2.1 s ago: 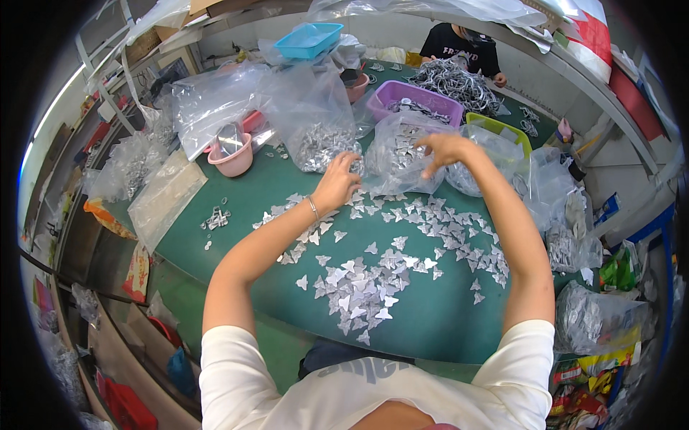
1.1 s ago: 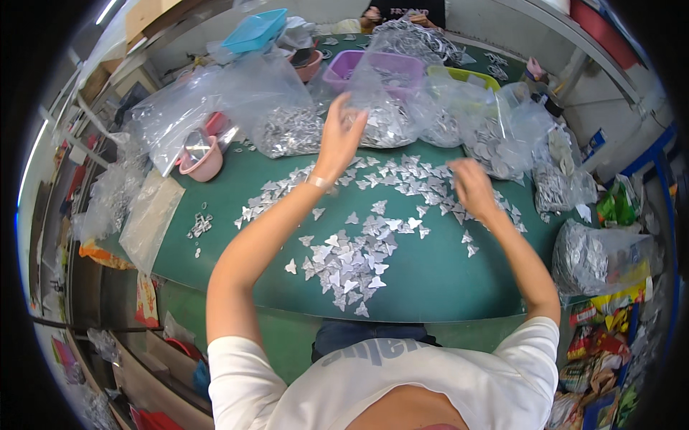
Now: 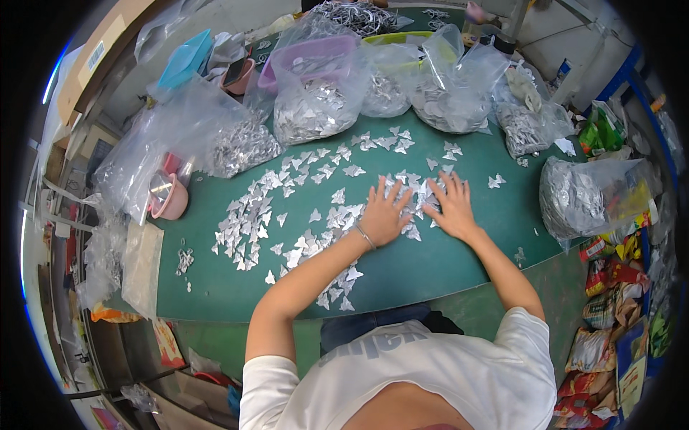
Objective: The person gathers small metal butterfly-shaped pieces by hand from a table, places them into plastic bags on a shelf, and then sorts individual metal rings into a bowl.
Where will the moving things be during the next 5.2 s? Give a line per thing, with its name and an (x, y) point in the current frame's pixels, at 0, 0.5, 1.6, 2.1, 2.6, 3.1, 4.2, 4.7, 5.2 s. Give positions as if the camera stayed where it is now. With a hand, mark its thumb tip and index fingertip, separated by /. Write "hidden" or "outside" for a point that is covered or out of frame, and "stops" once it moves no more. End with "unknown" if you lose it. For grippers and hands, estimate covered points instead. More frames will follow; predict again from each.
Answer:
handful of metal butterflies: hidden hidden (427, 289) (416, 305) (406, 326) (310, 83) hidden hidden hidden
handful of metal butterflies: hidden hidden hidden hidden hidden hidden (424, 281) (414, 309) (408, 312)
left hand: (410, 218)/(409, 189) (413, 275)/(415, 250) (418, 282)/(443, 279) (414, 287)/(436, 288) (410, 309)/(421, 313) (284, 72)/(300, 62) (413, 284)/(437, 287) (405, 285)/(426, 288) (403, 291)/(419, 292)
right hand: (425, 208)/(433, 180) (434, 264)/(431, 226) (430, 314)/(431, 295) (417, 316)/(410, 297) (446, 284)/(437, 274) (446, 261)/(445, 253) (422, 292)/(420, 267) (410, 285)/(404, 268) (392, 291)/(385, 277)

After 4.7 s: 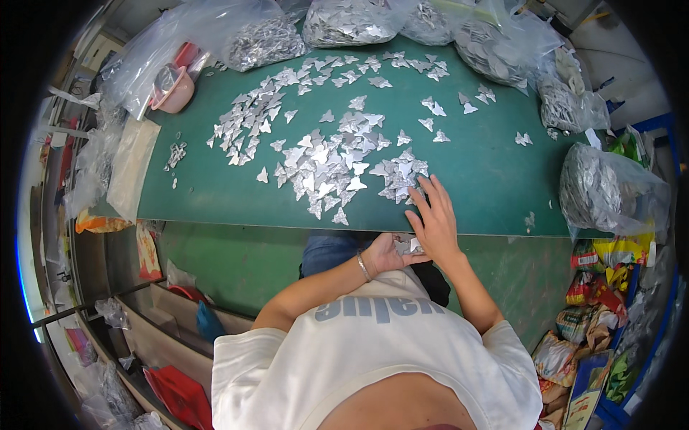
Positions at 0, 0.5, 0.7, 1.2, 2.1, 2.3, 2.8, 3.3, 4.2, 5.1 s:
handful of metal butterflies: (408, 246) (401, 248) (395, 256) (374, 6) hidden hidden hidden hidden hidden hidden
handful of metal butterflies: (398, 175) (398, 173) (394, 178) (392, 180) (397, 184) (399, 204) (393, 244) (381, 243) outside hidden
left hand: (405, 218)/(426, 227) (401, 224)/(417, 229) (401, 241)/(417, 245) outside (389, 217)/(417, 228) (383, 213)/(415, 218) (392, 216)/(423, 228) (388, 223)/(413, 232) outside (357, 229)/(341, 183)
right hand: (413, 215)/(412, 194) (393, 217)/(390, 198) (395, 187)/(395, 163) (394, 193)/(396, 169) (393, 211)/(388, 181) (400, 232)/(395, 201) (389, 278)/(383, 250) (385, 268)/(378, 255) (422, 208)/(429, 196) (467, 139)/(483, 122)

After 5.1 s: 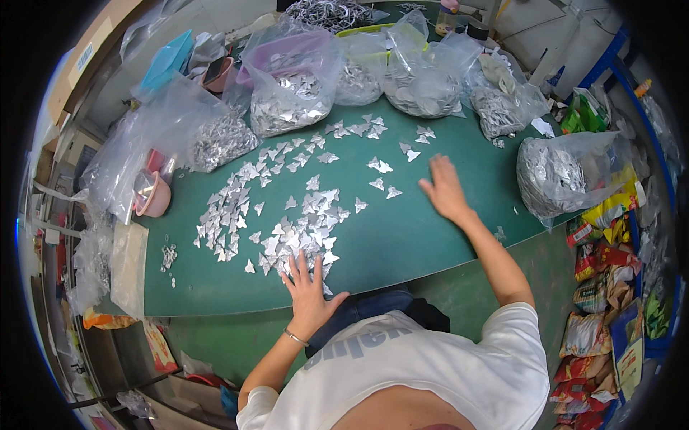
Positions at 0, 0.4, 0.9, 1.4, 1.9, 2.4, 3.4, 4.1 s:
handful of metal butterflies: hidden hidden hidden (376, 227) (387, 245) (390, 268) (369, 300) (370, 305)
left hand: (343, 294)/(318, 258) (332, 262)/(309, 234) (349, 245)/(333, 218) (398, 259)/(394, 240) (381, 279)/(402, 281) (375, 270)/(401, 267) (365, 282)/(378, 276) (367, 288)/(381, 289)
right hand: (421, 182)/(432, 160) (396, 152)/(402, 136) (352, 201)/(343, 176) (390, 233)/(377, 202) (398, 265)/(391, 238) (396, 293)/(383, 267) (383, 324)/(368, 305) (382, 302)/(373, 292)

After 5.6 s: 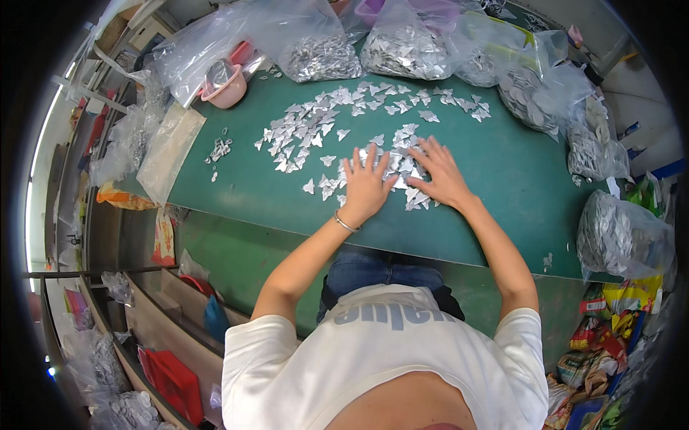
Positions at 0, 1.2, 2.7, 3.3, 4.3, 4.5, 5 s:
handful of metal butterflies: (413, 177) (435, 218) (384, 275) hidden hidden hidden hidden
loose pile of metal butterflies: (299, 129) (299, 129) (299, 129) (299, 129) (285, 130) (296, 130) (367, 162)
left hand: (393, 179)/(384, 155) (421, 249)/(443, 260) (391, 256)/(406, 254) outside (322, 157)/(306, 138) (285, 134)/(270, 127) (378, 179)/(370, 151)
right hand: (410, 185)/(411, 150) (438, 238)/(443, 219) (452, 229)/(456, 214) (448, 226)/(456, 211) (402, 150)/(398, 128) (347, 129)/(337, 105) (379, 161)/(364, 140)

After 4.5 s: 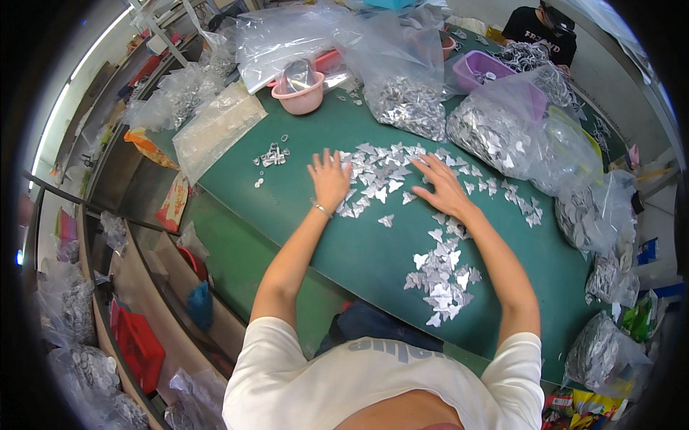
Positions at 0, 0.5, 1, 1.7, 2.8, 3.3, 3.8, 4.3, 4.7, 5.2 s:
loose pile of metal butterflies: (371, 175) (429, 238) (426, 264) (422, 255) stops
bunch of small metal rings: (272, 156) (272, 156) (272, 156) (278, 155) (281, 141) (269, 145) (272, 143) (269, 140) (264, 141) (262, 139)
left hand: (350, 167)/(337, 152) (427, 251)/(430, 222) (388, 156)/(383, 139) (296, 168)/(268, 149) (295, 139)/(296, 134) (264, 139)/(257, 129) (292, 149)/(280, 127) (284, 143)/(282, 140) (277, 144)/(275, 140) (276, 144)/(273, 138)
right hand: (416, 191)/(415, 163) (433, 233)/(427, 207) (452, 256)/(452, 232) (462, 258)/(461, 238) (464, 257)/(465, 239) (467, 251)/(467, 231) (366, 193)/(356, 176) (363, 60)/(367, 33) (389, 44)/(371, 22) (399, 26)/(399, 24)

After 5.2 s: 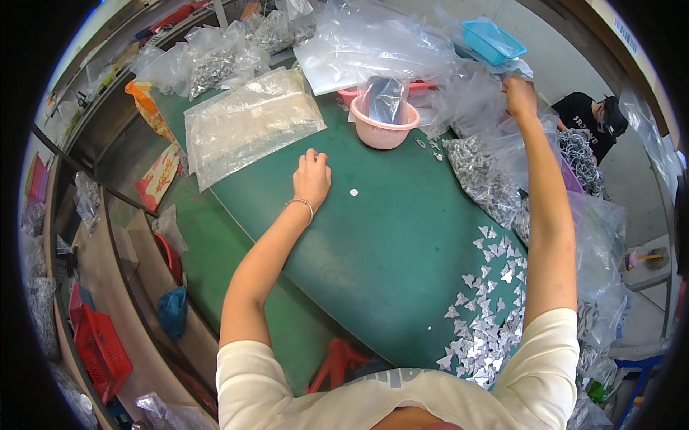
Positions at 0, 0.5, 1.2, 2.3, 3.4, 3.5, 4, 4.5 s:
bunch of small metal rings: (314, 160) (313, 158) (285, 193) (287, 201) (380, 139) (431, 96) (467, 90) hidden
small rectangular metal plate: hidden hidden (318, 182) (323, 165) hidden hidden hidden hidden
left hand: (325, 168)/(324, 159) (320, 159)/(320, 156) (276, 172)/(284, 172) (275, 176)/(296, 181) (380, 113)/(396, 133) (444, 69)/(445, 92) (474, 100)/(466, 93) (462, 100)/(460, 100)
right hand: (506, 91)/(507, 89) (512, 102)/(518, 89) (354, 193)/(359, 186) (328, 171)/(329, 172) (480, 320)/(479, 314) (496, 353)/(497, 350) (471, 403)/(480, 398) (476, 406)/(477, 398)

